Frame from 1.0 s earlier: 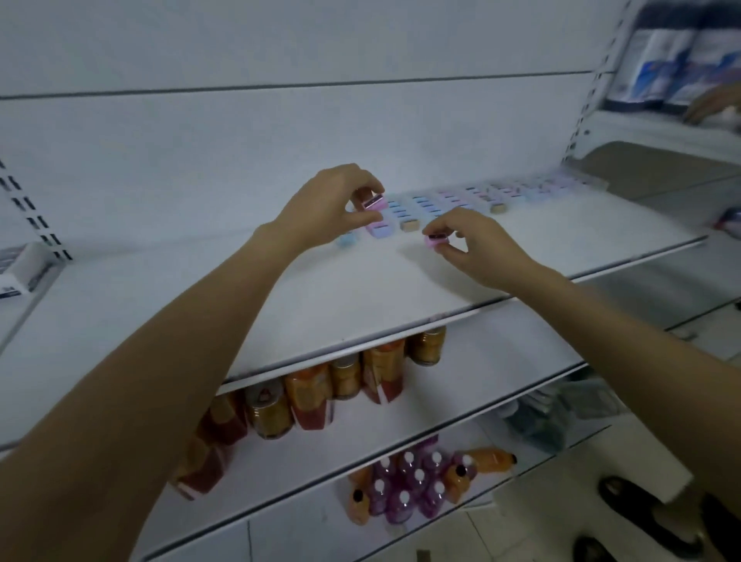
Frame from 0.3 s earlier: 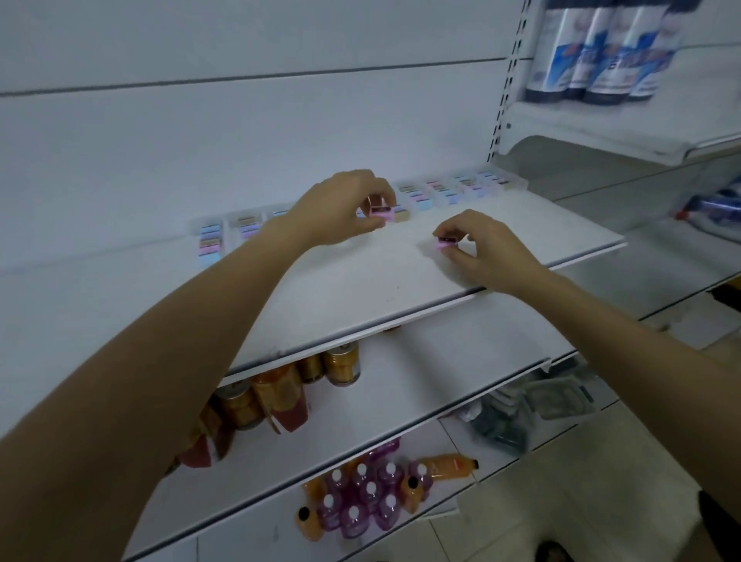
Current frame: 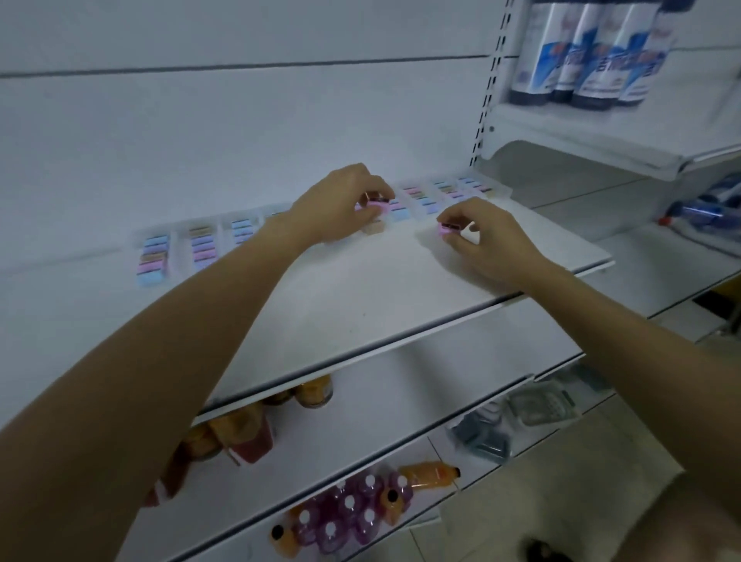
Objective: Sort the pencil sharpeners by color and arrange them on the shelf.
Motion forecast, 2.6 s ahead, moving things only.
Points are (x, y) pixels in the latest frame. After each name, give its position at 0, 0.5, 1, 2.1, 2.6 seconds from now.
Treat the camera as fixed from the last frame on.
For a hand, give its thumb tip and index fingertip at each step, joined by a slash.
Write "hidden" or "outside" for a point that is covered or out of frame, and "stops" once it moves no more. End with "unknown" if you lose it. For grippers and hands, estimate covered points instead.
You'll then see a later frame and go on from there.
pink pencil sharpener: (377, 205) (406, 189) (410, 218) stops
pink pencil sharpener: (448, 229) (441, 186) (440, 209) (432, 215) (435, 214)
left hand: (377, 209)/(387, 200) (404, 196)/(403, 186) (410, 214)/(406, 214) (405, 218)/(400, 218) (406, 208)/(392, 205)
right hand: (446, 231)/(440, 224) (443, 192)/(435, 180) (443, 210)/(438, 207) (441, 209)/(432, 210) (441, 209)/(433, 201)

